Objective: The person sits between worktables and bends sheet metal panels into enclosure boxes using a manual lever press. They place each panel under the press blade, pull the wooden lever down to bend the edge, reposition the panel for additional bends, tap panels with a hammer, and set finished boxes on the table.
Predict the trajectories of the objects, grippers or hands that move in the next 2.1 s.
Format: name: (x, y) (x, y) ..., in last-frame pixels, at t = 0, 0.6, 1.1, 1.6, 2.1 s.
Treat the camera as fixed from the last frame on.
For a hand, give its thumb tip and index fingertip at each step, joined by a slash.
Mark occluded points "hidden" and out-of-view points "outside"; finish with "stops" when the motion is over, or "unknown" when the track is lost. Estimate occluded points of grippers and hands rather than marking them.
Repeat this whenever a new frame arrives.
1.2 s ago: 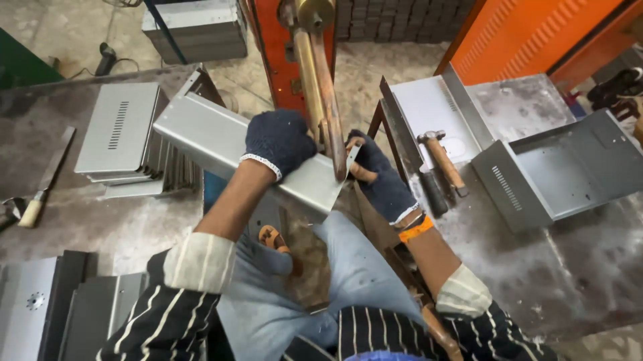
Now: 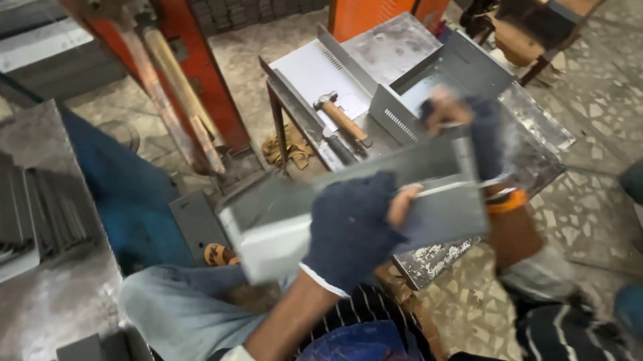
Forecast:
grey sheet metal enclosure box: (357, 211) (463, 83) (395, 107) stops
grey bent sheet metal channel panel: (92, 351) (92, 351) (92, 351) (92, 351) outside
left hand: (412, 190)/(393, 194) (360, 185)/(362, 164) (315, 181)/(318, 166) (90, 306)/(71, 300) outside
right hand: (463, 97)/(447, 110) (510, 82)/(522, 106) (353, 154)/(353, 148) (146, 290)/(154, 276) (103, 349)/(85, 333)

